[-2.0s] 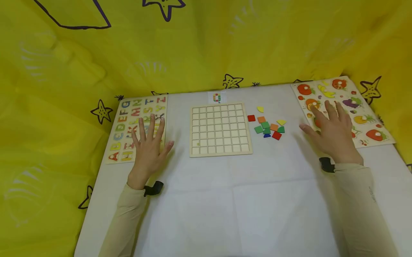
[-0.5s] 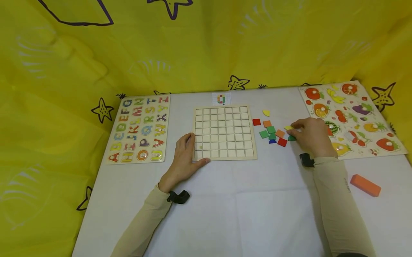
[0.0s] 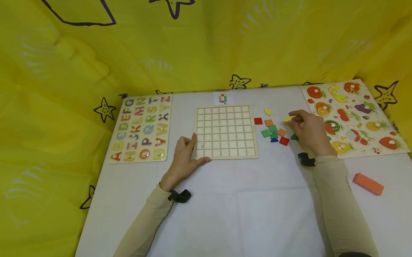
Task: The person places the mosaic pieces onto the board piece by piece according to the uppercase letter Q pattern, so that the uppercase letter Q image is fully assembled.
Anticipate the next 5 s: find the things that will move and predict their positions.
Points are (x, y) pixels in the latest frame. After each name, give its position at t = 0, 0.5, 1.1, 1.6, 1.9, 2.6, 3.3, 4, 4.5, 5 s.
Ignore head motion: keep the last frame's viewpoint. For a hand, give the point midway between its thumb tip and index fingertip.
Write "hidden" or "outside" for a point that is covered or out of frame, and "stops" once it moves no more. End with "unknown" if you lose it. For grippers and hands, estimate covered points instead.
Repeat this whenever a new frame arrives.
yellow quarter-circle mosaic piece: (287, 119) (264, 114) (226, 111) (216, 114) stops
right hand: (292, 119) (269, 112) (231, 111) (221, 113) (220, 115) (219, 116) (222, 114) (254, 113) (262, 120) (264, 116)

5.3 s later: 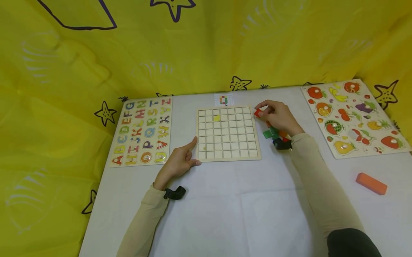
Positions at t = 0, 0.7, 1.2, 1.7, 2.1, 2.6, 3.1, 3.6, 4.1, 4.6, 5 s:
red square mosaic piece: (258, 113) (236, 112) (222, 115) stops
right hand: (261, 111) (240, 112) (226, 115) (227, 116) (228, 117) (227, 117) (235, 112) (265, 111) (270, 115) (275, 105) (265, 106)

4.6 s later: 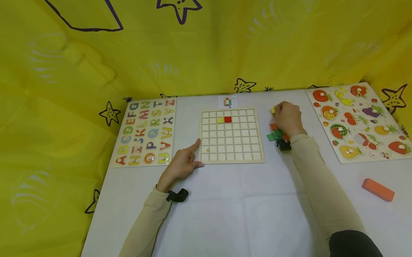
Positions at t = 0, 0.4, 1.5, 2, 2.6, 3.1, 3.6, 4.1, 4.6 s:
yellow quarter-circle mosaic piece: (273, 110) (268, 110) (242, 113) (236, 117) stops
right hand: (280, 107) (269, 108) (244, 113) (239, 117) (239, 119) (238, 119) (240, 117) (267, 118) (281, 130)

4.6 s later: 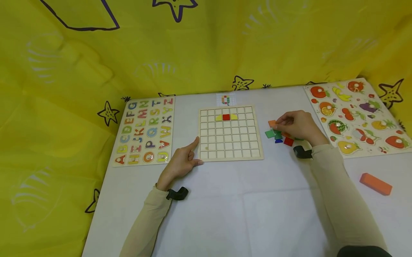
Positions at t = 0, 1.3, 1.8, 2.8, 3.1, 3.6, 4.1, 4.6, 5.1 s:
green square mosaic piece: (277, 130) (270, 118) (257, 118) (236, 122) stops
right hand: (279, 127) (274, 116) (261, 117) (241, 121) (240, 123) (240, 123) (240, 123) (254, 121) (268, 133)

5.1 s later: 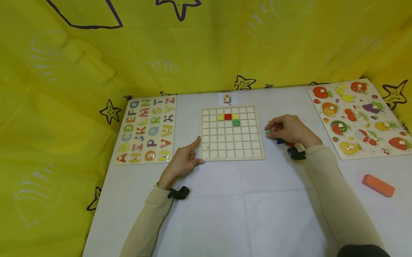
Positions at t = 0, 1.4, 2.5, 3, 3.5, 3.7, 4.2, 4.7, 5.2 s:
green square mosaic piece: (268, 133) (256, 123) (239, 127) (237, 130) stops
right hand: (270, 133) (259, 125) (242, 129) (241, 131) (241, 131) (241, 131) (241, 131) (258, 124) (272, 123)

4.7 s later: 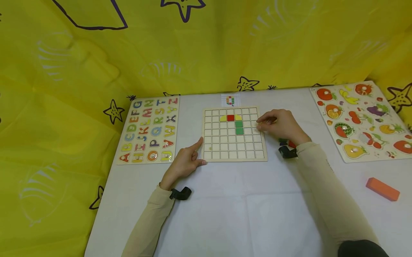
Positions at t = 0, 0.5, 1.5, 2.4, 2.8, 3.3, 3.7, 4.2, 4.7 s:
orange square mosaic piece: (276, 124) (275, 124) (269, 125) (247, 120) (235, 121) (227, 124) (224, 125) stops
right hand: (261, 125) (275, 124) (271, 123) (250, 120) (239, 121) (231, 123) (228, 124) stops

